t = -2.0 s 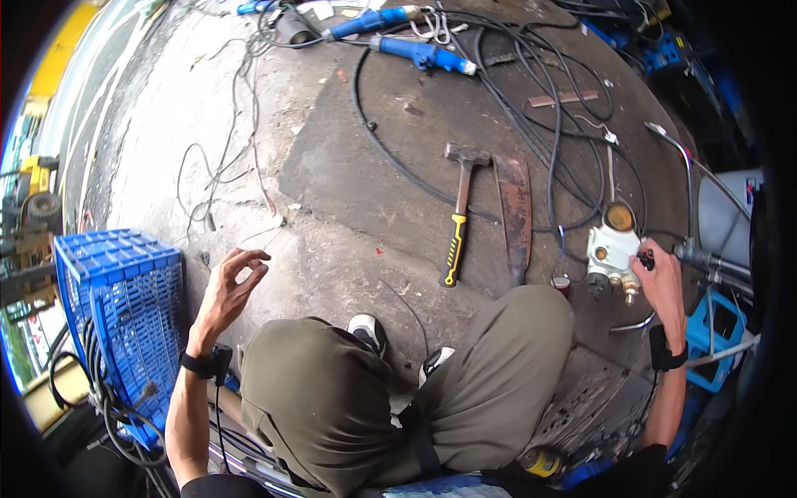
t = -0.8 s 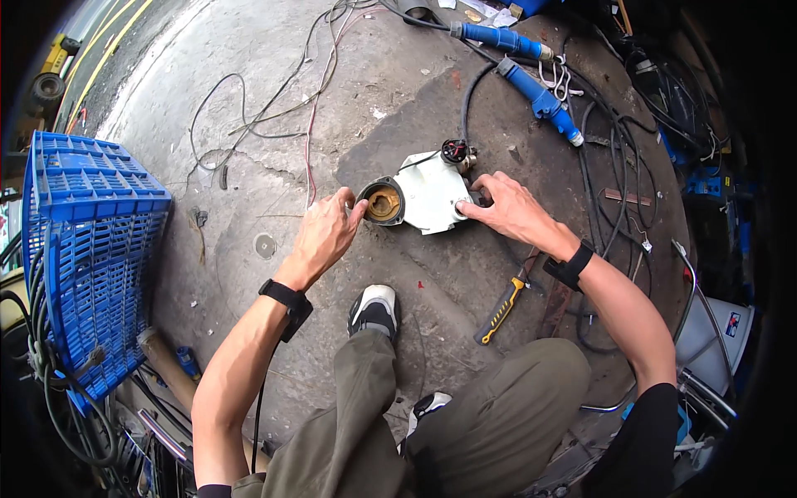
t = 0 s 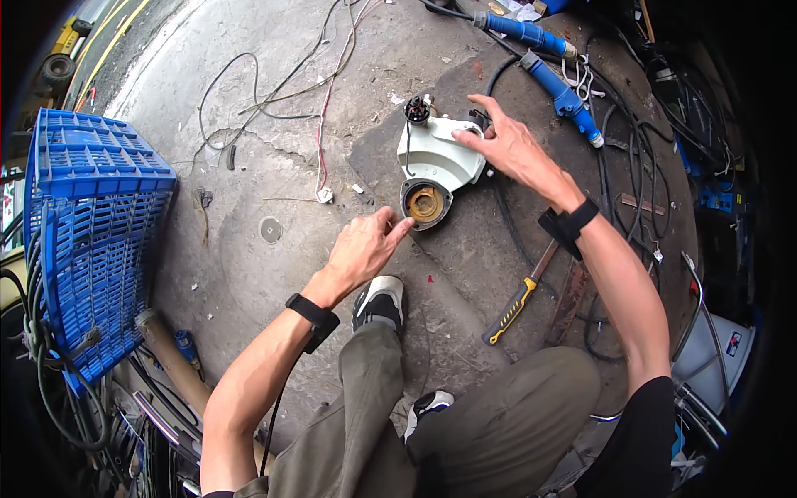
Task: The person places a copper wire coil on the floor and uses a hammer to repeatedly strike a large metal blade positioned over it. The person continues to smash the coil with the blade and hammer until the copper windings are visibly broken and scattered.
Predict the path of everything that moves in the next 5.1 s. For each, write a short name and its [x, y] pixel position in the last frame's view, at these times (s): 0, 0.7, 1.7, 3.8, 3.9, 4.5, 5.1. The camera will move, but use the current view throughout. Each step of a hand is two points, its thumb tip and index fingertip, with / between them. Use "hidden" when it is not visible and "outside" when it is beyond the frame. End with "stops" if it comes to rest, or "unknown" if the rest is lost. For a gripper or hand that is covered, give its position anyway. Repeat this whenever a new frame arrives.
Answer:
copper wire coil: [574, 370] [574, 370] [574, 370] [439, 220] stops
left hand: [408, 221]/[387, 232] [419, 216]/[408, 240] [400, 260]/[388, 267] [422, 232]/[419, 221] [424, 231]/[420, 221] [426, 226]/[421, 221] [405, 261]/[401, 254]
right hand: [460, 135]/[476, 104] [474, 156]/[482, 116] [593, 367]/[600, 366] [452, 243]/[448, 203] [451, 243]/[448, 203] [449, 240]/[444, 206] [567, 297]/[578, 290]

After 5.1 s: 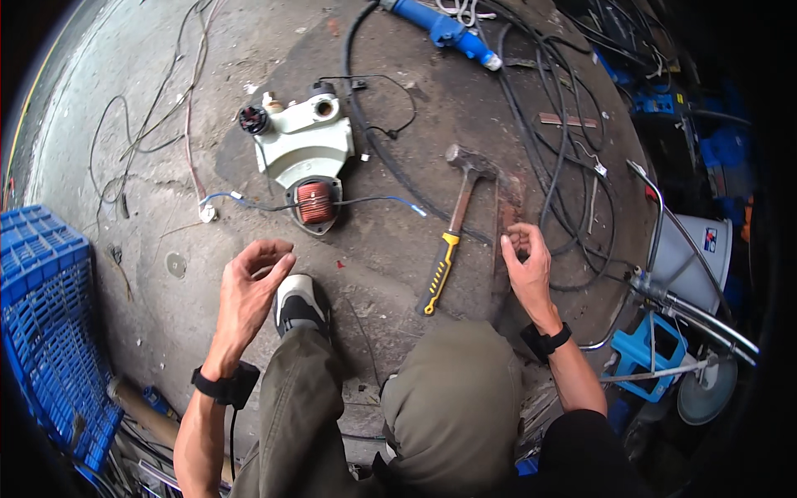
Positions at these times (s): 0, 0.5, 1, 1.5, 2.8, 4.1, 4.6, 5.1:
large rusty metal blade: [508, 214] [504, 242] [492, 175] [286, 219] [294, 215] [326, 201] [327, 205] [334, 199]
left hand: [294, 258]/[290, 250] [339, 286]/[333, 281] [387, 325]/[376, 303] [328, 320]/[316, 317] [321, 315]/[302, 319] [337, 332]/[336, 302] [364, 357]/[347, 314] [363, 315]/[359, 318]
right hand: [502, 242]/[513, 230] [486, 317]/[504, 310] [477, 290]/[482, 290] [316, 318]/[335, 288] [309, 325]/[326, 304] [329, 334]/[324, 314] [345, 321]/[326, 296] [434, 262]/[462, 255]

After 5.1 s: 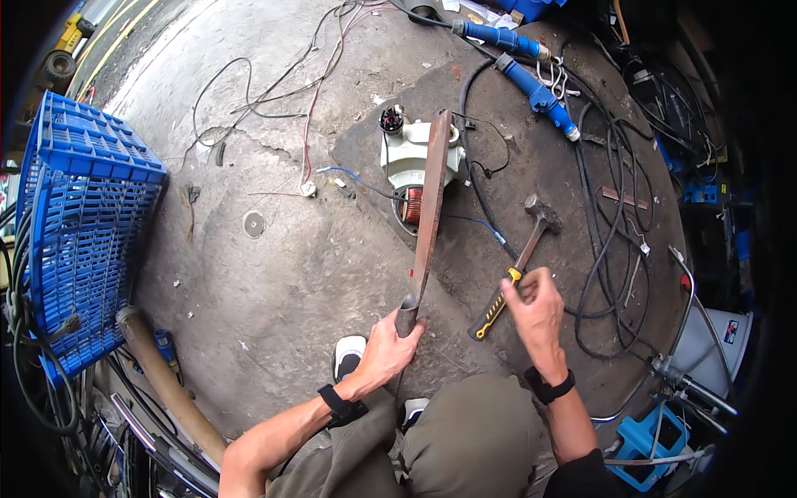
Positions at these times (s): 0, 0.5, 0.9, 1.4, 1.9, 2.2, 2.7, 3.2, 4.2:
hammer with yellow and black handle: [519, 265] [540, 257] [560, 257] [500, 253] [524, 249] [501, 263] [639, 233] [526, 254] [522, 241]
right hand: [500, 287]/[523, 289] [520, 259]/[530, 262] [538, 259]/[543, 270] [490, 270]/[503, 274] [502, 280]/[518, 287] [493, 294]/[513, 301] [550, 276]/[563, 292] [519, 285]/[535, 297] [516, 273]/[533, 283]

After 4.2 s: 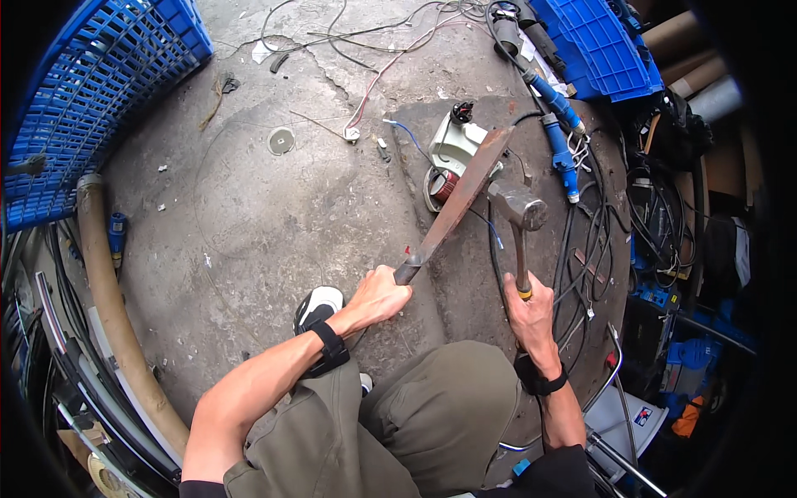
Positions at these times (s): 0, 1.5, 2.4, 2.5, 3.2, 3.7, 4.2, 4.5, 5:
hammer with yellow and black handle: [521, 255] [504, 260] [528, 246] [571, 243] [533, 240] [515, 242] [650, 245] [509, 250] [663, 250]
left hand: [401, 291]/[393, 299] [403, 283]/[390, 292] [403, 284]/[391, 291] [403, 284]/[390, 291] [407, 282]/[397, 292] [403, 274]/[393, 283] [400, 282]/[393, 288] stops
right hand: [510, 278]/[518, 291] [499, 281]/[513, 296] [516, 266]/[527, 287] [549, 257]/[555, 280] [523, 259]/[533, 279] [514, 267]/[525, 280] [600, 246]/[598, 273] [511, 266]/[520, 281] [605, 241]/[601, 269]

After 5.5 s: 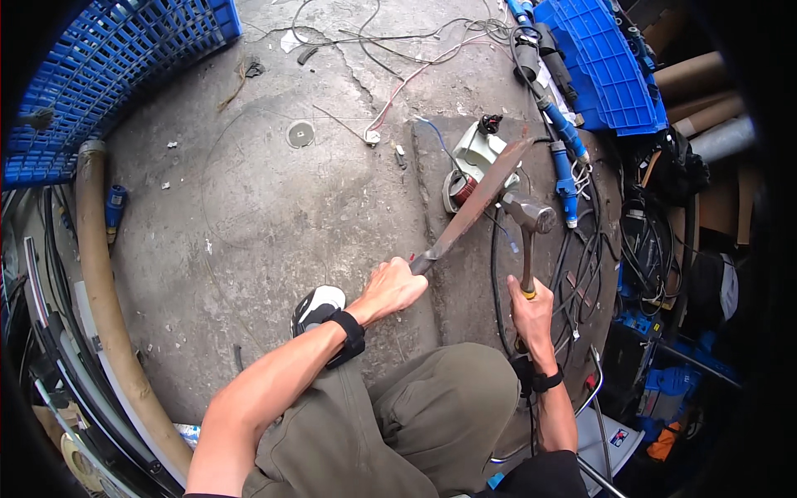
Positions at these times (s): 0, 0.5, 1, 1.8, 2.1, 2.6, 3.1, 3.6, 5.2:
hammer with yellow and black handle: [528, 259] [572, 256] [534, 275] [650, 279] [514, 259] [591, 267] [532, 302] [516, 258] [528, 245]
left hand: [407, 283]/[399, 291] [409, 282]/[399, 288] [410, 282]/[399, 289] [407, 283]/[396, 290] [410, 281]/[399, 285] [409, 277]/[395, 282] [406, 279]/[394, 286] [404, 275]/[392, 277] [413, 263]/[399, 268]
right hand: [513, 277]/[523, 297] [541, 265]/[543, 283] [512, 292]/[520, 312] [609, 270]/[603, 296] [506, 276]/[515, 293] [560, 278]/[565, 304] [520, 308]/[530, 328] [514, 275]/[521, 290] [508, 266]/[519, 288]

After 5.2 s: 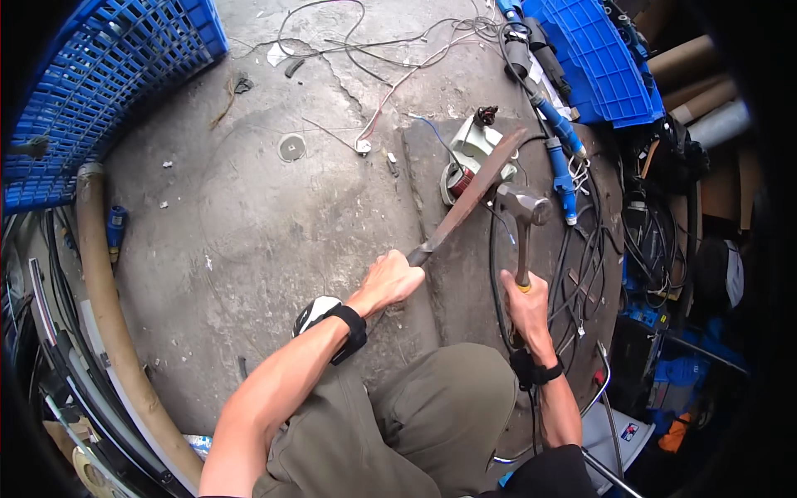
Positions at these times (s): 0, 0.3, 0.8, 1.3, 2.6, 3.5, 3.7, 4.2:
copper wire coil: [461, 182] [461, 182] [461, 182] [461, 182] [461, 182] [461, 219] [463, 252] [466, 257]
large rusty metal blade: [473, 193] [467, 193] [477, 194] [475, 196] [443, 184] [447, 224] [452, 266] [466, 274]
hammer with yellow and black handle: [523, 249] [661, 268] [524, 251] [508, 253] [458, 340] [460, 339] [462, 350] [502, 363]
left hand: [408, 273]/[396, 278] [405, 275]/[392, 280] [414, 273]/[400, 278] [414, 275]/[400, 277] [409, 265]/[395, 272] [380, 292]/[360, 296] [381, 312]/[362, 310] [385, 313]/[375, 310]
right hand: [504, 271]/[516, 292] [621, 245]/[617, 279] [506, 276]/[517, 295] [500, 274]/[510, 288] [452, 351]/[454, 365] [449, 350]/[449, 361] [447, 361]/[446, 372] [482, 371]/[481, 385]

